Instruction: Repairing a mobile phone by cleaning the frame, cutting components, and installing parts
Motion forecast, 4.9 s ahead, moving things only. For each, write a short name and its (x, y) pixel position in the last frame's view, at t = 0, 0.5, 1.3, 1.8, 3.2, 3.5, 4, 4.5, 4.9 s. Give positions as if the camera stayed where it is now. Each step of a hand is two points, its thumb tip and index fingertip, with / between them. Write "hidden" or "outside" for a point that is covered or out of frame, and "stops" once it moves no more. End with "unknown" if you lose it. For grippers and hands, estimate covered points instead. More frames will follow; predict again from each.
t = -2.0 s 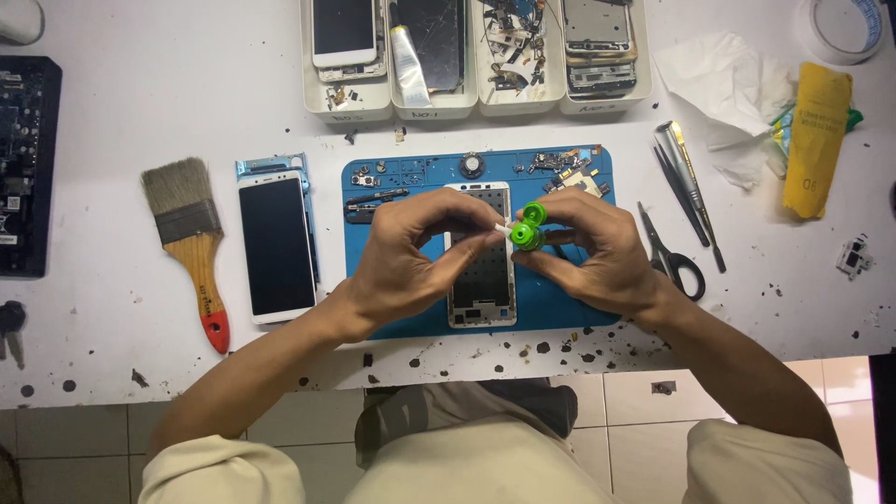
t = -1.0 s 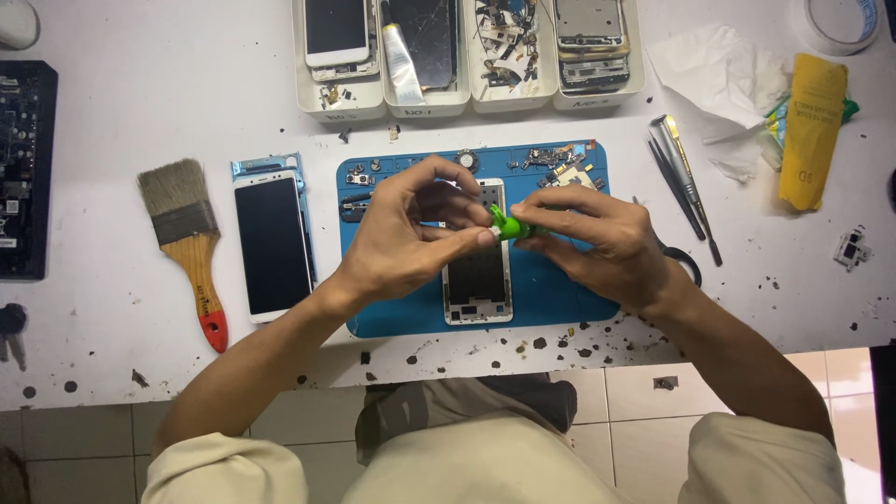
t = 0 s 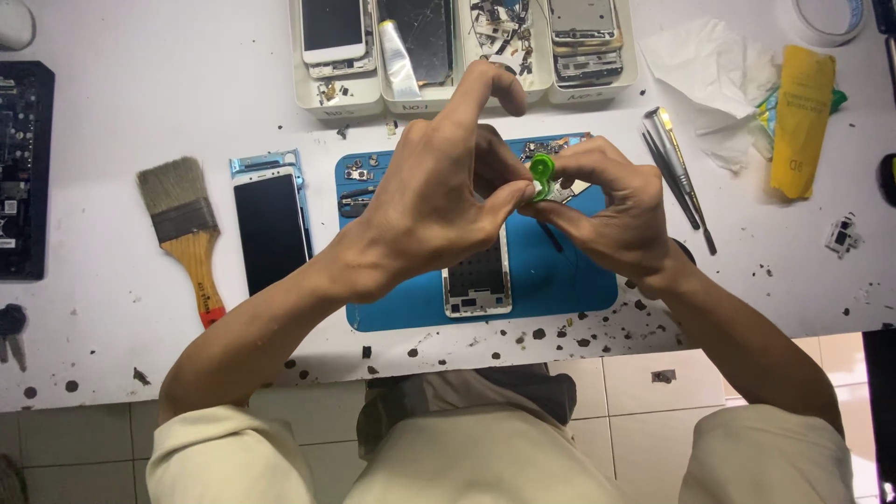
small green flip-cap bottle: (543, 182) (629, 141) (630, 150) stops
small white tissue wad: (536, 186) (462, 194) (446, 177) (464, 177) (505, 155) (499, 174) (486, 211) (479, 214) (478, 220)
white phone frame with black dotted panel: (476, 252) (476, 252) (476, 252) (476, 252) (476, 245) (446, 242) (429, 253) stops
left hand: (530, 193)/(521, 119) (446, 187)/(444, 146) (439, 175)/(424, 127) (464, 191)/(445, 128) (506, 241)/(467, 189) (469, 270)/(450, 200) (446, 286)/(448, 222) (450, 283)/(460, 231) (448, 283)/(460, 233)
right hand: (521, 208)/(540, 167) (612, 155)/(639, 127) (591, 207)/(598, 185) (470, 205)/(474, 173) (517, 153)/(511, 146) (513, 168)/(505, 162) (497, 211)/(488, 206) (487, 217)/(486, 212) (487, 225)/(487, 221)

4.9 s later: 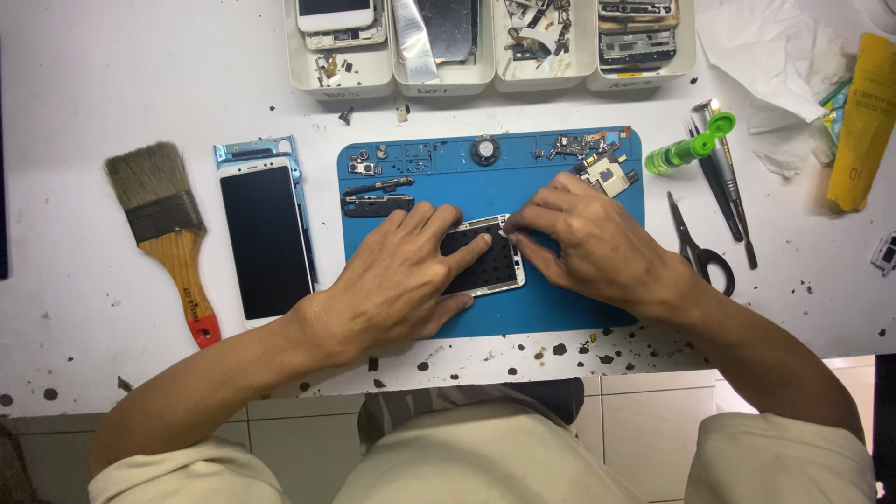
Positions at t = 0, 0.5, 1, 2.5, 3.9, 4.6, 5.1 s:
small white tissue wad: (503, 228) (500, 218) (512, 215) (506, 221) (511, 203) stops
left hand: (466, 297)/(481, 241) (467, 297)/(484, 241) (469, 292)/(485, 235) (468, 291)/(484, 234) (469, 291)/(485, 234) (481, 277)/(486, 224) (479, 276)/(487, 224)
right hand: (513, 234)/(512, 230) (511, 217)/(509, 215) (518, 211)/(514, 205) (514, 222)/(508, 214) (520, 198)/(516, 192) stops

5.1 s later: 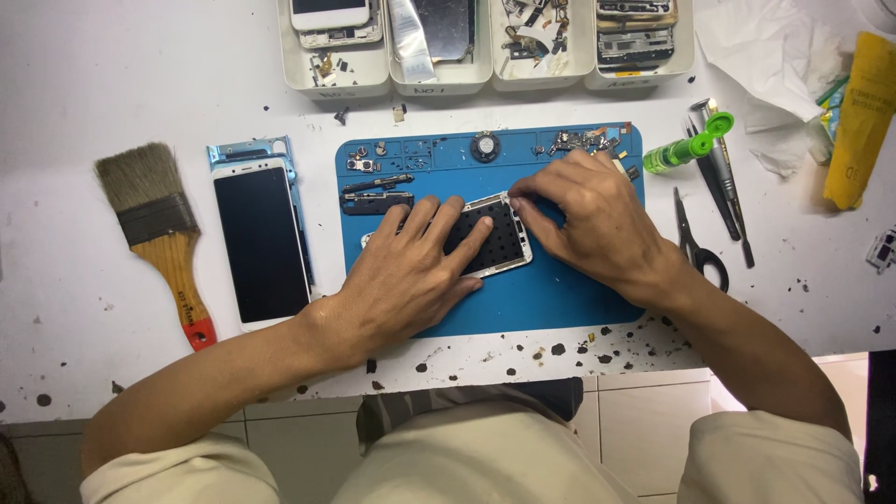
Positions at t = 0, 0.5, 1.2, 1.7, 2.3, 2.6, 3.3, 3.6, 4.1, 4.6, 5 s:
small green flip-cap bottle: (678, 154) (678, 154) (678, 154) (678, 154) (678, 154) (682, 153) (699, 129) (694, 104) (691, 109) (697, 102) (695, 102)
right hand: (519, 199)/(513, 191) (514, 200)/(510, 191) (515, 208)/(514, 202) (513, 203)/(509, 197) (687, 141)/(797, 51) (671, 150)/(711, 97) (700, 102)/(723, 74) (686, 88)/(719, 58) (691, 94)/(721, 71) (684, 92)/(735, 51) (650, 168)/(664, 151)

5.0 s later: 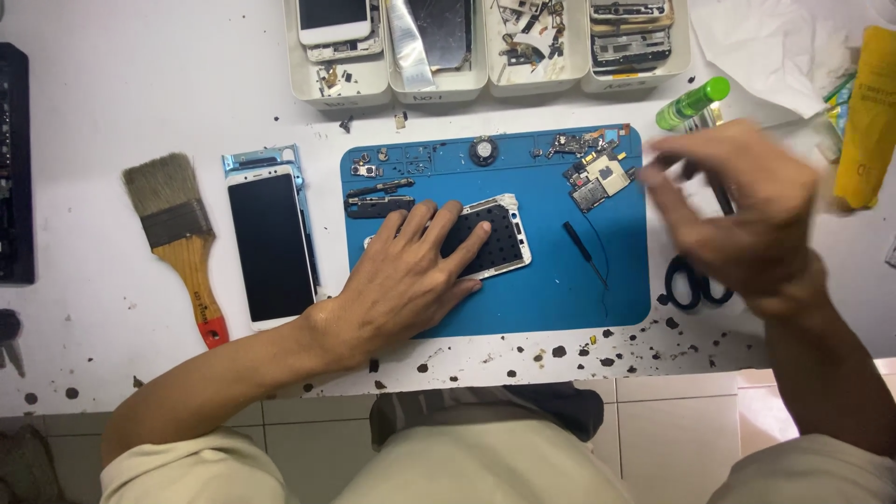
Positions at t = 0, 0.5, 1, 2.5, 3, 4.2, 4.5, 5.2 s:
left hand: (477, 282)/(484, 224) (476, 283)/(483, 224) (477, 283)/(482, 223) (490, 307)/(466, 250) stops
right hand: (642, 168)/(654, 151) (516, 210)/(505, 194) (513, 213)/(508, 201) (516, 224)/(512, 209) (512, 212)/(509, 202) (517, 216)/(510, 206) (515, 212)/(508, 198) (512, 206)/(505, 196)

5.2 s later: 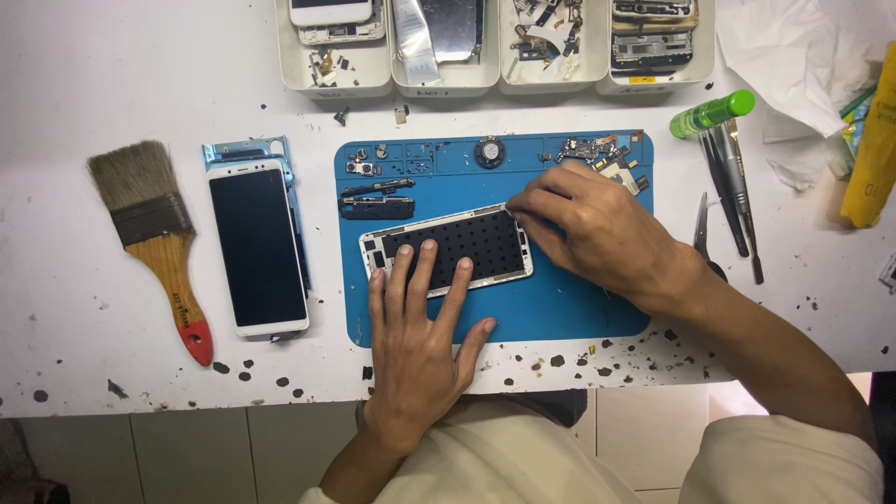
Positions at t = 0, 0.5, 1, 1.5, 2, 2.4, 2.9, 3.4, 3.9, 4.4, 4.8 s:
small white tissue wad: (507, 209) (523, 199) (513, 211) (510, 205) (535, 192) (511, 210) (510, 209) (508, 207) (509, 208) (511, 212) (519, 206)
right hand: (519, 216)/(512, 206) (531, 204)/(531, 193) (523, 222)/(520, 209) (520, 211)/(515, 196) (543, 199)/(539, 185) (521, 219)/(516, 206) (518, 217)/(517, 204) (516, 212)/(512, 197) (517, 212)/(512, 197) (519, 216)/(517, 203) (529, 210)/(533, 199)

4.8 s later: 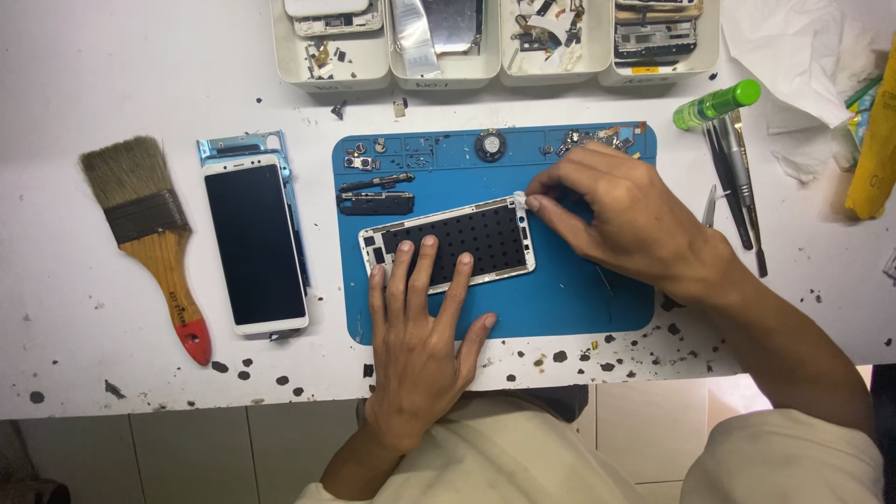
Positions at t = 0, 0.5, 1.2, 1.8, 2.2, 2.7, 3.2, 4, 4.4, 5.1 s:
small white tissue wad: (521, 200) (511, 201) (527, 183) (511, 212) (512, 205) (511, 207) (509, 211) (512, 199) stops
right hand: (531, 205)/(535, 193) (519, 205)/(521, 189) (536, 185)/(536, 176) (520, 222)/(525, 206) (520, 213)/(521, 197) (518, 218)/(521, 199) (519, 221)/(521, 207) (520, 203)/(525, 189) stops

